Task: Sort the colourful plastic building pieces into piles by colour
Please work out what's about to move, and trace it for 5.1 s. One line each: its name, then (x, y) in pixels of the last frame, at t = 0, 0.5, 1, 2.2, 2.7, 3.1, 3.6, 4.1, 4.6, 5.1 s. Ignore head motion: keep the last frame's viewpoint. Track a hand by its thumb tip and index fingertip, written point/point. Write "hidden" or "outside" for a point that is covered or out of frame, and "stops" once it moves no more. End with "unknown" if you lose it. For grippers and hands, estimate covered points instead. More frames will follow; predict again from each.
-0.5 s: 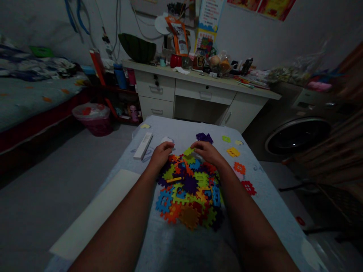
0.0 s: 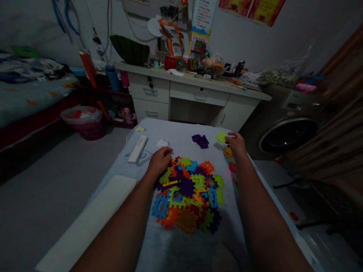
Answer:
orange square plastic piece: (207, 167) (207, 167) (207, 167) (240, 159) (239, 168) (240, 169) (240, 169) (240, 169) (240, 169) hidden
orange square plastic frame: hidden hidden hidden (206, 170) (206, 170) (206, 170) (206, 170) (207, 170) (233, 155) (241, 167)

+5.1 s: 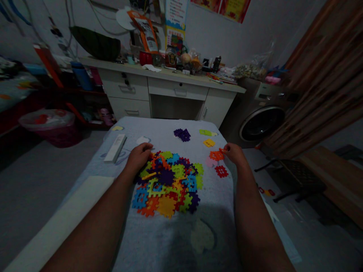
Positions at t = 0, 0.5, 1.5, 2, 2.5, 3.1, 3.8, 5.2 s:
red square plastic frame: hidden (185, 161) (185, 157) (220, 159) (224, 170) (219, 168) stops
lime green plastic tile: (199, 168) (199, 168) (199, 168) (199, 168) (199, 168) (199, 168) (197, 159) hidden
right hand: (224, 151)/(224, 152) (224, 157)/(222, 156) (191, 157)/(189, 156) (225, 157)/(224, 156) (231, 170)/(232, 171) (207, 175)/(199, 164) (203, 160)/(203, 163) unknown

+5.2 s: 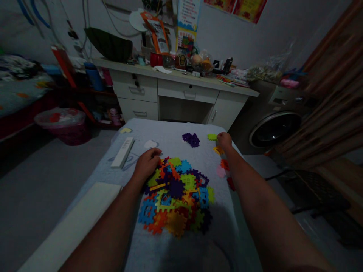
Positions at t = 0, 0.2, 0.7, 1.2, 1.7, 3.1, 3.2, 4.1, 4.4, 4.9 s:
purple square plastic piece: (202, 179) (202, 179) (197, 175) (199, 169) (194, 142) stops
blue plastic gear: (184, 166) (184, 166) (184, 166) (184, 166) (184, 166) (183, 166) (184, 167) (220, 152) (240, 179) (247, 206)

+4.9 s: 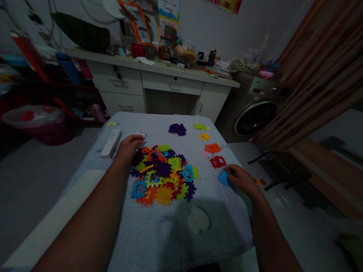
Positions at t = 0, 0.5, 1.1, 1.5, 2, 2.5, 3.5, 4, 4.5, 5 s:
blue square plastic frame: (188, 173) (188, 173) (188, 173) (189, 172) (191, 169) (225, 166) (230, 181) stops
left hand: (143, 142)/(143, 138) (145, 146)/(146, 142) (149, 144)/(149, 143) (147, 149)/(143, 145) (157, 176)/(146, 153) (159, 180)/(150, 156) (164, 191)/(154, 158) (161, 183)/(149, 154) (160, 182)/(148, 154) (158, 179)/(141, 152)
right hand: (228, 175)/(224, 171) (228, 185)/(222, 174) (219, 166)/(218, 159) (192, 177)/(189, 163) (191, 178)/(187, 163) (225, 173)/(219, 161) (174, 203)/(181, 163) (169, 188)/(172, 159) (159, 170)/(159, 156) (166, 161)/(166, 159)

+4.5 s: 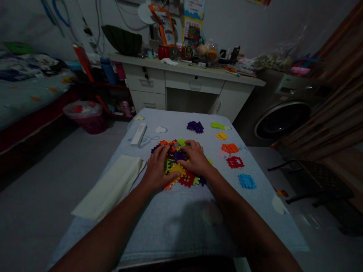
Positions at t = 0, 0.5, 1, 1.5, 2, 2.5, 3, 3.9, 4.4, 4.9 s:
purple plastic gear: (180, 156) (181, 157) (202, 131) (198, 127) stops
lime green square frame: (191, 154) (191, 154) (191, 154) (191, 154) (191, 154) (186, 149) (187, 148) (214, 127) (217, 126) (219, 125)
left hand: (179, 172)/(171, 146) (177, 170)/(164, 144) (174, 163)/(164, 143) (170, 158)/(165, 143) stops
right hand: (178, 162)/(179, 149) (185, 154)/(185, 152) (206, 132)/(208, 132) (202, 133)/(201, 132) (196, 129)/(194, 127) (187, 154)/(186, 144) (189, 150)/(190, 149) (215, 128)/(217, 126) unknown

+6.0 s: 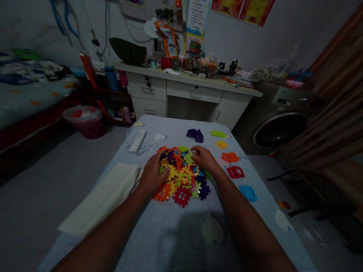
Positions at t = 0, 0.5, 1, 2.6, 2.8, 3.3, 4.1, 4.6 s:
lime green toothed piece: (189, 158) (197, 154) (196, 157) (225, 132) (223, 133) (219, 131) stops
lime green plastic gear: (183, 149) (183, 149) (183, 149) (183, 149) (183, 149) (183, 149) (183, 150) (192, 144)
right hand: (193, 157)/(190, 152) (197, 155)/(196, 153) (195, 161)/(194, 155) (227, 128)/(227, 130) (226, 131)/(227, 133) (218, 134)/(219, 132) (188, 152)/(185, 151) (197, 143)/(196, 141)

